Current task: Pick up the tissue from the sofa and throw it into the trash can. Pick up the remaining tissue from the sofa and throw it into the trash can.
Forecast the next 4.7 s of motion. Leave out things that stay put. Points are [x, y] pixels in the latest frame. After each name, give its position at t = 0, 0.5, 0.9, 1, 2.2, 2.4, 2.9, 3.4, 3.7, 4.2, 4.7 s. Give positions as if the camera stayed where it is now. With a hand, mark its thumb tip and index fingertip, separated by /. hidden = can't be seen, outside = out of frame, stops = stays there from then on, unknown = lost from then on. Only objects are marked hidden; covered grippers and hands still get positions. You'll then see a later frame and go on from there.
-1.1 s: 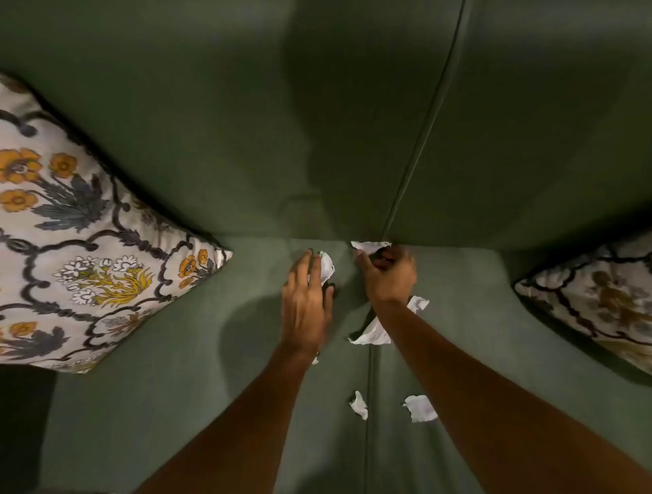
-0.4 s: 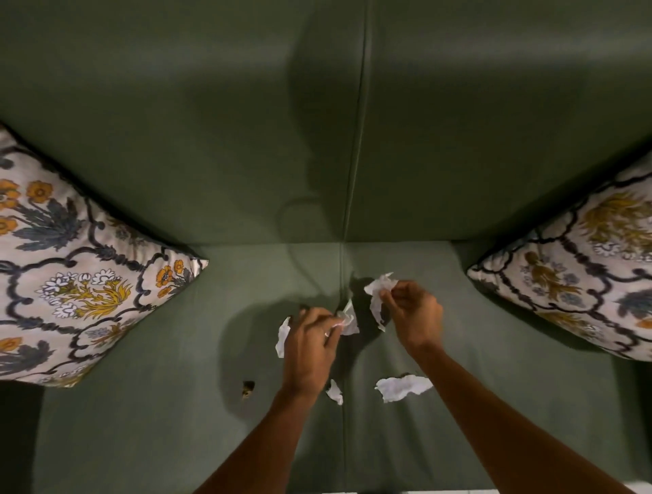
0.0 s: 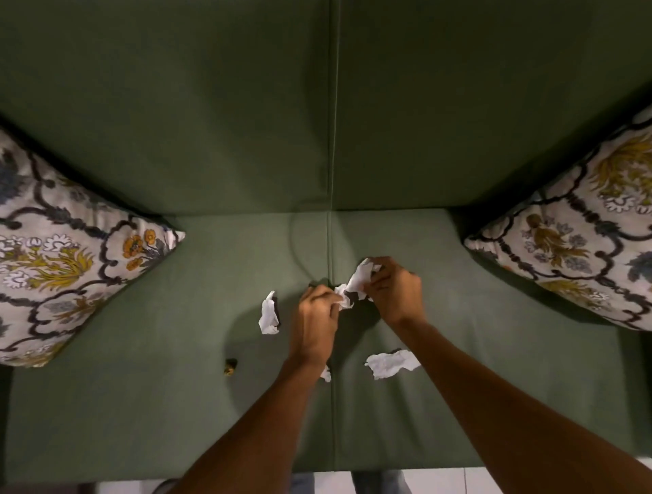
crumpled white tissue: [343, 296] [315, 306] [275, 328] [251, 335] outside outside hidden hidden hidden hidden hidden
crumpled white tissue: [362, 277] [362, 278] [323, 296] [290, 307] outside outside hidden hidden hidden hidden hidden
white tissue piece: [269, 314] [269, 314] [269, 314] [269, 314] [269, 314] [269, 314] [269, 314] [269, 314] [264, 322] [324, 329] hidden
left hand: [334, 309]/[343, 306] [309, 315]/[309, 311] [270, 330]/[272, 333] [239, 345]/[243, 340] outside outside outside [165, 434]/[159, 416] [231, 384]/[224, 351] [286, 379]/[288, 376] [332, 385]/[337, 377]
right hand: [364, 284]/[372, 269] [360, 284]/[378, 265] [328, 296]/[328, 290] [296, 306]/[295, 300] outside outside outside [216, 389]/[204, 377] [285, 338]/[247, 306] [332, 337]/[329, 329] [387, 383]/[393, 364]

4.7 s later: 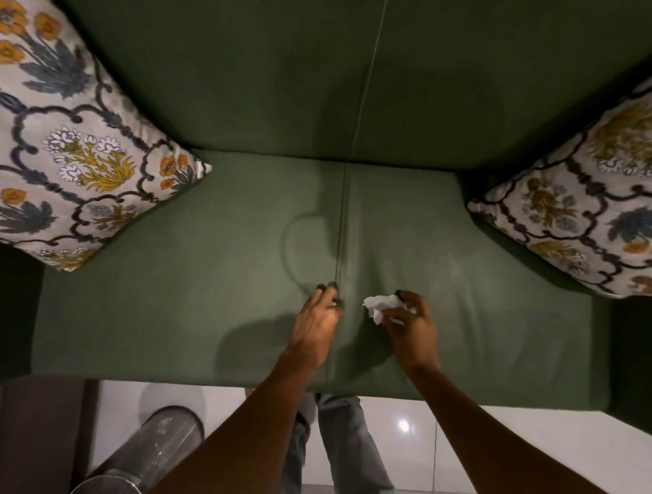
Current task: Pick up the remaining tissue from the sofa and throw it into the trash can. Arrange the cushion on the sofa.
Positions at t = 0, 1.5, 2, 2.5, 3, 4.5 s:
long white tissue piece: [385, 307] outside outside hidden hidden hidden
left hand: [334, 313]/[339, 309] outside outside outside outside [69, 209]/[100, 228]
right hand: [382, 319]/[390, 305] outside outside outside [4, 353]/[77, 299] [201, 172]/[261, 157]

